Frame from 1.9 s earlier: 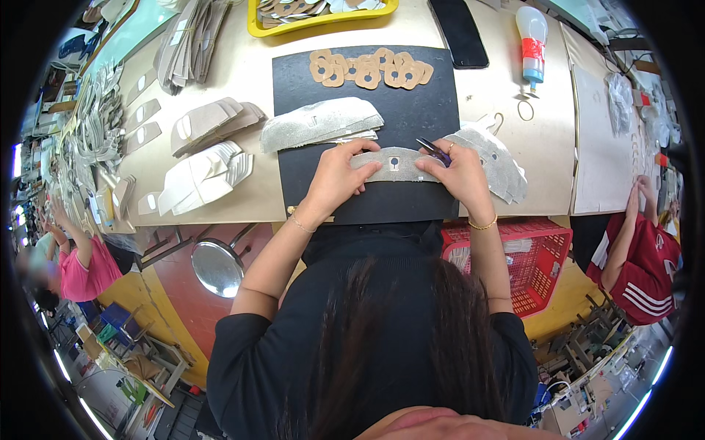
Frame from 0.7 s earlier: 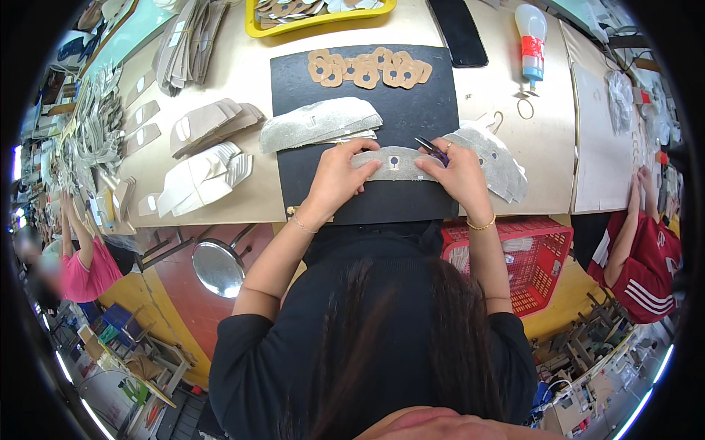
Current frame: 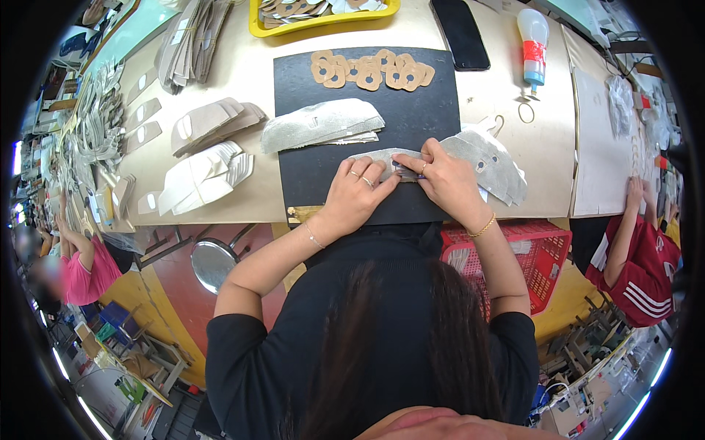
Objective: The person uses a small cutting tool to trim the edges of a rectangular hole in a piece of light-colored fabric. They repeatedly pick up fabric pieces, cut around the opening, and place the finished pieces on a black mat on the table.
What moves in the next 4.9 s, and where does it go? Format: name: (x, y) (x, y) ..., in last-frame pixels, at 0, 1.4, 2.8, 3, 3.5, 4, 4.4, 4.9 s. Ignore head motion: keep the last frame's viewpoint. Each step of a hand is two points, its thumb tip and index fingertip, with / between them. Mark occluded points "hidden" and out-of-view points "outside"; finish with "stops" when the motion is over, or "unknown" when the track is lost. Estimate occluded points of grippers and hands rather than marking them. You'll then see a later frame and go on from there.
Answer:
purple-handled thread snips: (408, 170) (480, 143) (413, 177) (415, 176) (409, 177) (409, 177) (412, 177) (416, 200)
silver fabric piece with hole: (393, 164) (484, 155) stops
silver fabric piece with hole: (323, 121) (389, 161) (380, 187) (380, 187) (380, 189) (381, 189) (384, 190) (383, 222)
left hand: (382, 187)/(393, 174) (361, 171)/(361, 152) (376, 184)/(389, 178) (376, 185)/(389, 177) (382, 189)/(393, 181) (385, 191)/(393, 183) (385, 190)/(394, 184) (369, 220)/(385, 200)
right hand: (422, 174)/(401, 158) (450, 152)/(446, 119) (413, 186)/(427, 177) (416, 188)/(428, 174) (411, 187)/(424, 176) (409, 186)/(423, 175) (414, 186)/(425, 172) (415, 209)/(425, 189)

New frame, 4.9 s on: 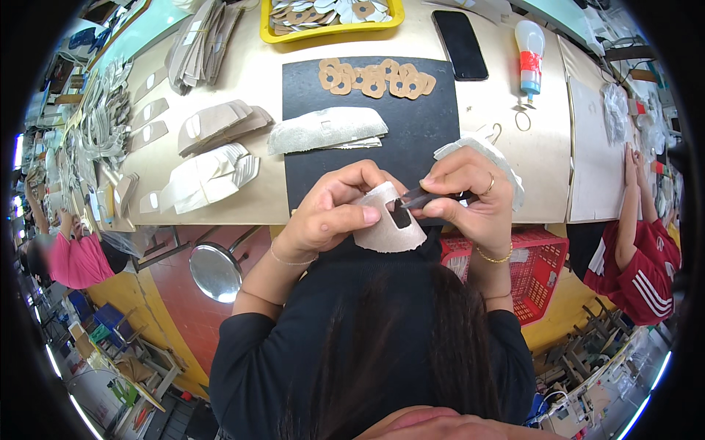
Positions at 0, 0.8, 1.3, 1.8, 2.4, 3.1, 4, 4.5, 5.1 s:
silver fabric piece with hole: (389, 218) (394, 231) (397, 233) (396, 232) (393, 231) (391, 230) (390, 233) (391, 233) (396, 191)
left hand: (375, 215)/(390, 198) (376, 227)/(385, 211) (378, 229)/(386, 213) (374, 230)/(389, 211) (374, 227)/(391, 208) (377, 223)/(396, 207) (381, 220)/(393, 210) (385, 225)/(397, 212) (379, 211)/(390, 206)
right hand: (419, 206)/(428, 187) (415, 216)/(423, 195) (412, 215)/(424, 197) (418, 213)/(433, 194) (418, 214)/(433, 196) (422, 217)/(439, 195) (426, 218)/(438, 195) (426, 212)/(439, 194) (428, 201)/(438, 178)

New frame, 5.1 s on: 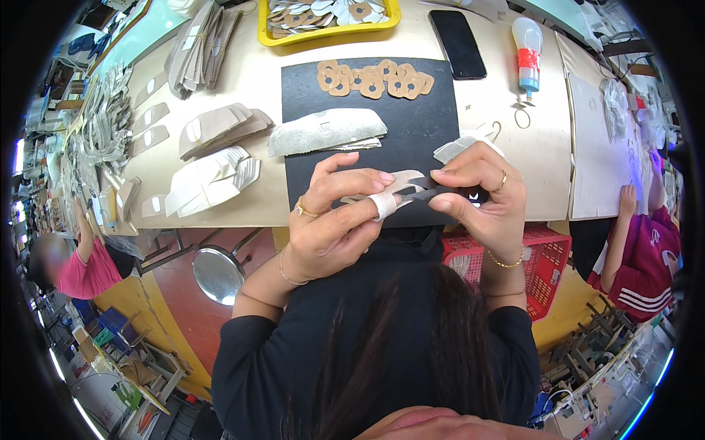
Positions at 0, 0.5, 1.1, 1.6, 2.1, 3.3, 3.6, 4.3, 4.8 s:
purple-handled thread snips: (428, 190) (426, 201) (423, 202) (423, 206) (422, 206) (423, 187) stops
left hand: (378, 211)/(388, 207) (380, 212)/(384, 210) (384, 213)/(391, 211) (384, 215)/(394, 214) (383, 215)/(392, 215) (378, 211)/(385, 215) (379, 216)/(383, 220) (378, 216)/(380, 220) (369, 211)/(375, 209)
right hand: (427, 201)/(436, 178) (432, 206)/(442, 190) (430, 207)/(439, 191) (430, 213)/(437, 193) (428, 213)/(436, 194) (413, 196)/(430, 178) (415, 196)/(429, 181) (421, 195)/(437, 177) (424, 199)/(438, 178)

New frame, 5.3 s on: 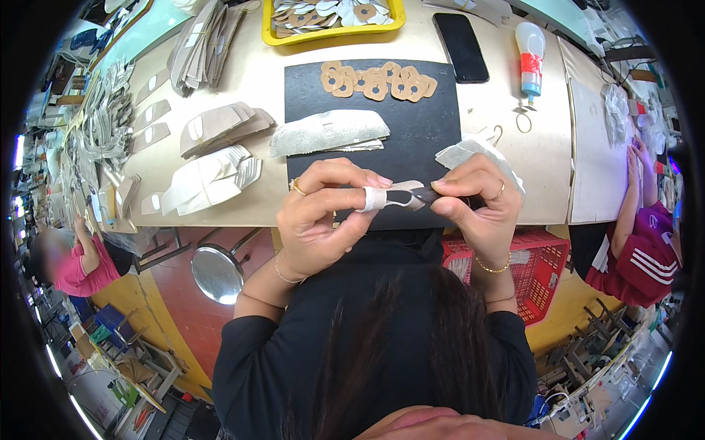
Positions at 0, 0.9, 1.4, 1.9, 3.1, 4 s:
purple-handled thread snips: (425, 195) (463, 178) (485, 119) (424, 93) (385, 158) (431, 188)
silver fabric piece with hole: (390, 196) (394, 190) (398, 187) (392, 195) (397, 215) (387, 205)
brown keyhole reinforcement patch: hidden hidden hidden (418, 88) (384, 175) (390, 176)
left hand: (377, 207)/(376, 202) (379, 192)/(384, 171) (385, 197)/(390, 167) (376, 191)/(384, 177) (383, 214)/(394, 204) (376, 199)/(373, 171)
right hand: (426, 205)/(437, 187) (483, 195)/(437, 140) (468, 111)/(456, 112) (407, 98)/(419, 82) (384, 174)/(384, 160) (416, 198)/(422, 188)

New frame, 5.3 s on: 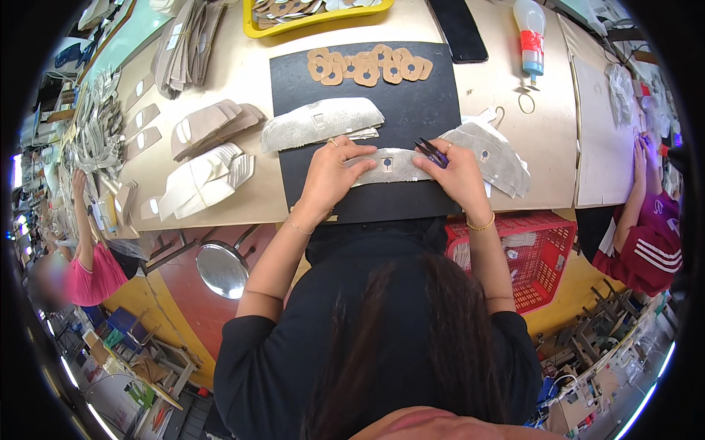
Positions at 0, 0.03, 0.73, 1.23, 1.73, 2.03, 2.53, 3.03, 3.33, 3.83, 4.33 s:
purple-handled thread snips: (433, 153) (433, 149) (432, 150) (432, 150) (427, 151) (423, 150) (423, 151) (509, 161) (540, 155) (431, 112) (436, 221)
silver fabric piece with hole: (389, 166) (389, 162) (388, 160) (388, 159) (389, 158) (388, 157) (384, 156) (451, 153) (487, 154) stops
silver fabric piece with hole: (321, 120) (321, 120) (321, 120) (321, 120) (321, 120) (321, 120) (321, 120) (323, 113) (327, 113) (362, 146) (388, 155)
left hand: (374, 162)/(372, 144) (374, 161)/(372, 142) (374, 160)/(372, 143) (374, 160)/(372, 143) (375, 158)/(372, 142) (368, 165)/(377, 153) (378, 186)/(389, 170) (315, 128)/(305, 108) (310, 125)/(298, 109) (340, 156)/(343, 143) (378, 159)/(379, 135)
right hand: (415, 157)/(423, 148) (415, 156)/(423, 146) (416, 157)/(423, 148) (416, 155)/(424, 148) (415, 156)/(422, 146) (416, 158)/(422, 147) (417, 157)/(423, 147) (493, 158)/(497, 154) (530, 151)/(533, 147) (404, 122)/(405, 92) (402, 204)/(400, 191)

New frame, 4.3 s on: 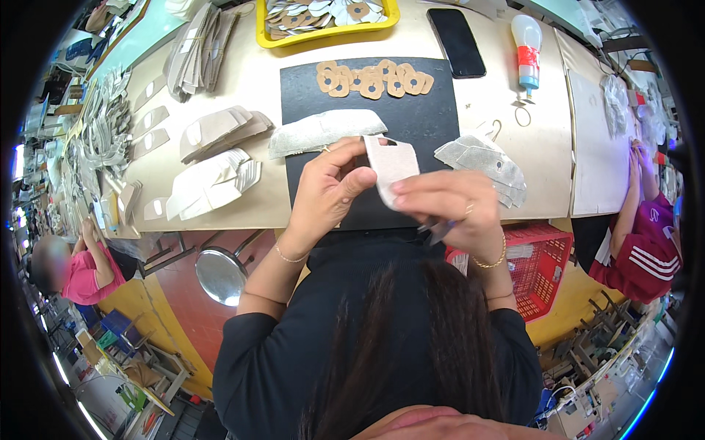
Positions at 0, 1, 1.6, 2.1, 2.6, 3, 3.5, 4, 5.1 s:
purple-handled thread snips: (436, 229) (417, 184) (416, 192) (416, 193) (416, 194) (430, 181) (413, 179) (414, 177) (430, 173)
silver fabric piece with hole: (391, 167) (390, 189) (391, 196) (393, 199) (395, 201) (390, 189) (385, 188) (387, 188) (392, 196)
left hand: (382, 170)/(383, 148) (376, 197)/(392, 195) (384, 207)/(397, 202) (382, 208)/(396, 208) (384, 210)/(399, 208) (387, 194)/(393, 178) (387, 190)/(398, 182) stops
right hand: (404, 213)/(403, 199) (417, 193)/(422, 172) (419, 202)/(422, 181) unknown

